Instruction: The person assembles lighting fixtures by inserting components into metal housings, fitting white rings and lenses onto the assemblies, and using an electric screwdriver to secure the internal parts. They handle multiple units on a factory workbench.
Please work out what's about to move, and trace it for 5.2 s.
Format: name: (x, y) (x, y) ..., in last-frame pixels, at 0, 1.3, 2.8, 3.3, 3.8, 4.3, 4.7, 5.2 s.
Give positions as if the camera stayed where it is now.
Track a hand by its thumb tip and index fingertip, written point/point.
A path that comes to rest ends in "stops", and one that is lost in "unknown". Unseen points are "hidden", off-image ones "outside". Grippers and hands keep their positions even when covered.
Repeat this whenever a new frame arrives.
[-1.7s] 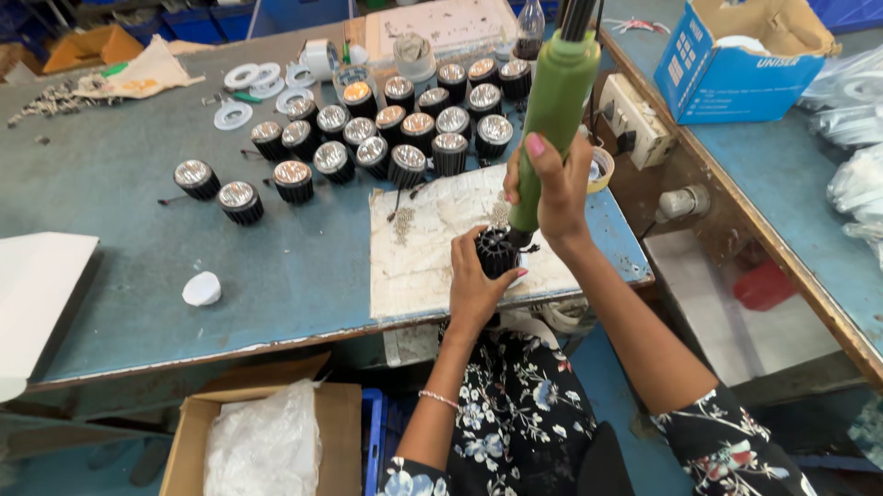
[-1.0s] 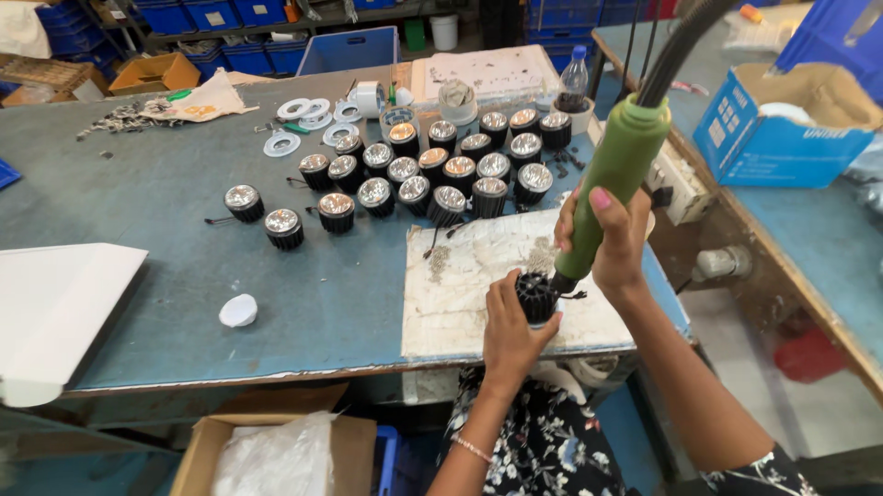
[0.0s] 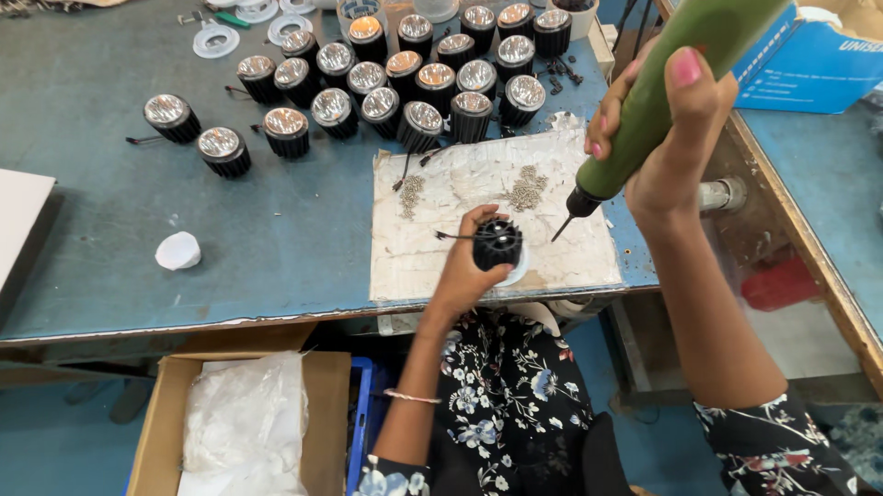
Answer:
green electric screwdriver: (662, 94) (628, 91) (637, 92) (629, 98) (595, 103) (634, 93) (695, 56) outside
black finned downlight with white trim: (498, 247) (509, 250) (512, 250) (514, 252) (515, 255) (512, 249) (493, 242) (486, 253)
left hand: (513, 274)/(497, 210) (516, 230)/(521, 226) (518, 231)/(522, 226) (518, 231)/(521, 224) (517, 233)/(525, 228) (519, 227)/(517, 217) (511, 239)/(481, 209) (439, 244)/(491, 217)
right hand: (693, 69)/(635, 91) (619, 110)/(579, 124) (679, 104)/(588, 128) (660, 130)/(577, 145) (632, 134)/(555, 160) (657, 114)/(581, 130) (770, 42)/(653, 68) (682, 200)/(794, 90)

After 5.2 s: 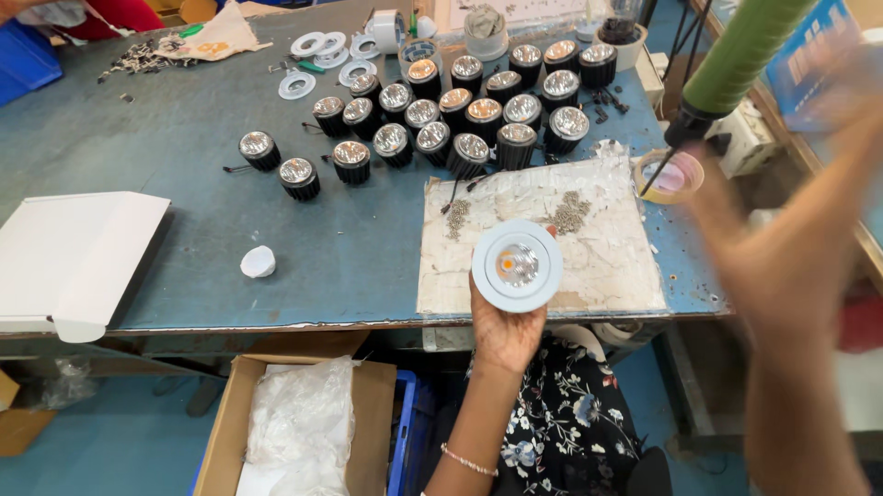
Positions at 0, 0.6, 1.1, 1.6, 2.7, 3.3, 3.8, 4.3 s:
black finned downlight with white trim: (516, 266) (537, 300) (503, 307) (428, 282) (338, 210) (340, 194) stops
white trim ring: (297, 85) (297, 85) (297, 85) (297, 85) (297, 85) (297, 85) (318, 86) (322, 97)
left hand: (474, 255)/(522, 234) (490, 274)/(536, 264) (460, 278)/(501, 274) (404, 275)/(441, 255) (332, 210)/(338, 204) (318, 169)/(320, 197) (319, 97)/(308, 83) (311, 91)/(312, 88)
right hand: (679, 210)/(776, 118) (530, 361)/(540, 239) (524, 337)/(513, 255) (453, 340)/(463, 239) (431, 250)/(434, 213) (482, 254)/(480, 247) (522, 287)/(518, 285) (523, 301)/(521, 300)

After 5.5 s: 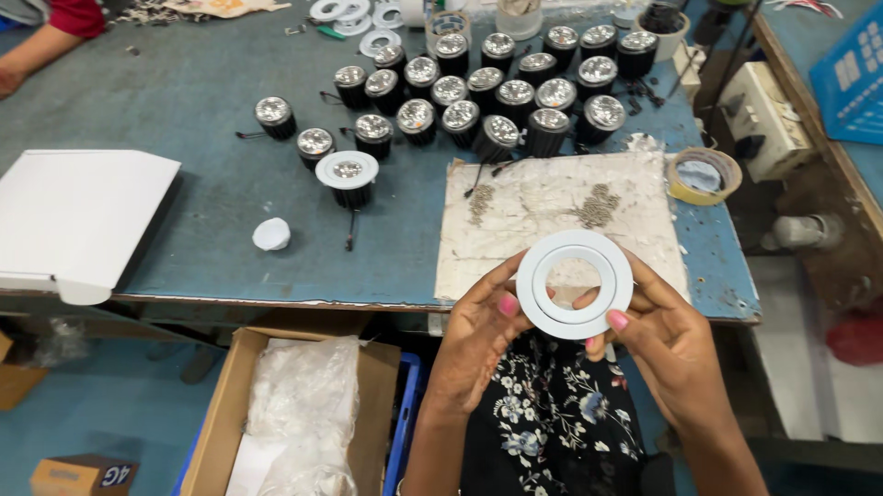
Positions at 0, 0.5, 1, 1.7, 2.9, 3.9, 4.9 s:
white trim ring: (574, 284) (578, 295) (589, 300) (549, 269) (534, 248) (531, 252) (534, 259)
black finned lamp housing with wire: (495, 138) (495, 138) (495, 138) (495, 138) (494, 134) (543, 228) (543, 241)
left hand: (518, 299)/(529, 258) (566, 325)/(539, 260) (577, 330)/(552, 266) (538, 295)/(510, 243) (507, 155)/(479, 115) (541, 278)/(496, 215) (548, 286)/(527, 222)
right hand: (610, 317)/(606, 253) (608, 323)/(608, 261) (636, 295)/(623, 279) (595, 341)/(586, 304) (593, 248)/(580, 244) (543, 253)/(538, 197) (554, 262)/(529, 220)

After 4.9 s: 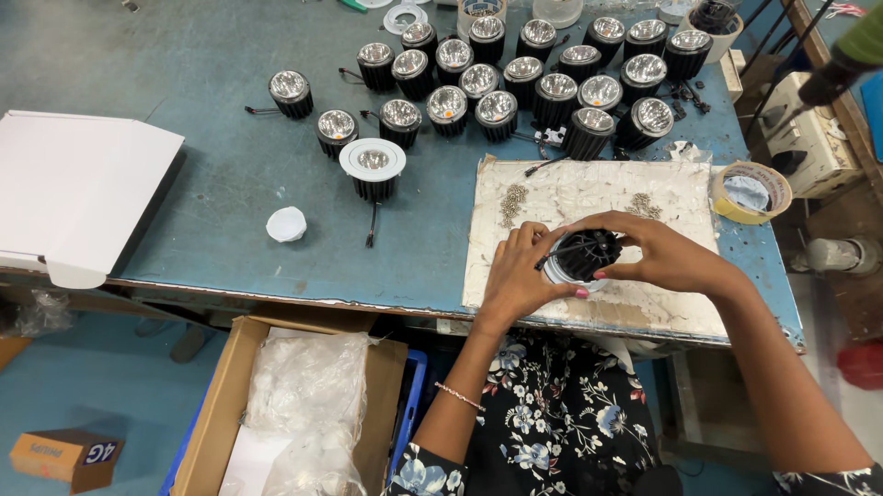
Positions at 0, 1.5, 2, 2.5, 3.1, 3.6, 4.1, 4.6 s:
white trim ring: (570, 270) (595, 284) (604, 295) (604, 293) (604, 303) (606, 313) (602, 312) (599, 300)
black finned lamp housing with wire: (585, 254) (611, 269) (630, 281) (632, 281) (631, 292) (635, 303) (629, 299) (620, 288)
left hand: (585, 301)/(565, 229) (602, 303)/(597, 244) (614, 316)/(605, 257) (614, 322)/(598, 252) (613, 330)/(610, 269) (614, 344)/(619, 281) (613, 341)/(609, 279) (607, 335)/(594, 258)
right hand: (598, 278)/(573, 230) (630, 294)/(631, 245) (628, 336)/(642, 262) (630, 328)/(643, 264) (602, 342)/(630, 278) (598, 350)/(632, 290) (596, 350)/(626, 288) (600, 335)/(628, 273)

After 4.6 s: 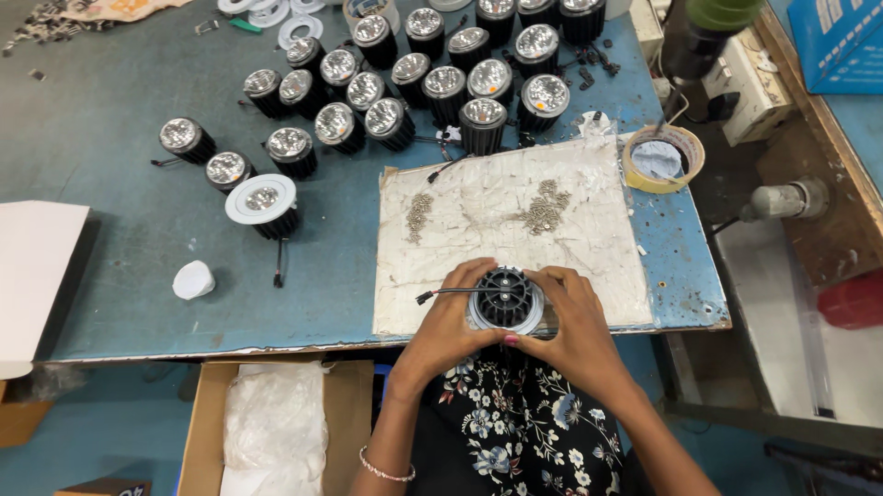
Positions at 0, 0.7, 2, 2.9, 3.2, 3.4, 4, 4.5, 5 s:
white trim ring: (506, 304) (518, 281) (523, 283) (520, 308) stops
black finned lamp housing with wire: (504, 298) (513, 283) (521, 284) (519, 297) stops
left hand: (514, 341)/(494, 261) (522, 328)/(511, 246) (533, 325)/(526, 258) (531, 333)/(518, 265) (530, 336)/(513, 256) (527, 325)/(511, 259) (523, 326)/(506, 264) (525, 325)/(508, 263) (528, 332)/(496, 252)
right hand: (509, 341)/(529, 272) (558, 272)/(537, 259) (555, 266)/(532, 260) (557, 279)/(547, 266) (560, 273)/(548, 261) (560, 271)/(550, 259) (561, 265)/(551, 253) stops

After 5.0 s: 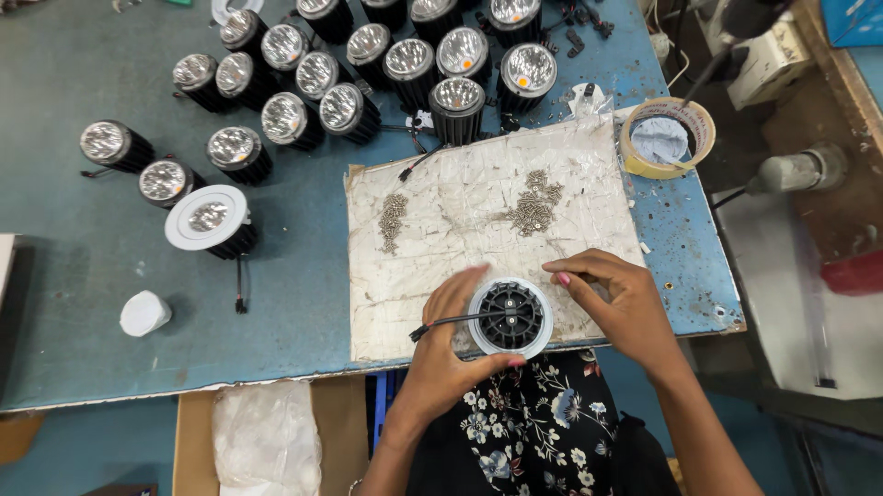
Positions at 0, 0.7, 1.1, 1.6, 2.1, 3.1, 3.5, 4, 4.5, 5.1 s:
green electric screwdriver: (748, 19) (748, 19) (748, 19) (748, 19) (748, 19) outside outside (836, 56) (831, 293) outside
small silver screw: hidden hidden hidden hidden hidden (512, 449) (571, 430) (589, 445) (595, 438) (598, 447)
left hand: (523, 365)/(483, 270) (535, 190)/(532, 185) (544, 191)/(521, 167) (530, 164)/(529, 150) (542, 146)/(534, 133) (512, 467)/(504, 431) (566, 446)/(561, 416) (588, 462)/(576, 417) (581, 445)/(574, 410) (587, 453)/(583, 421)
right hand: (561, 279)/(549, 268) (569, 284)/(556, 270) (569, 285)/(557, 270) (562, 278)/(552, 264) (559, 277)/(551, 261) outside outside outside outside/(854, 308) unknown

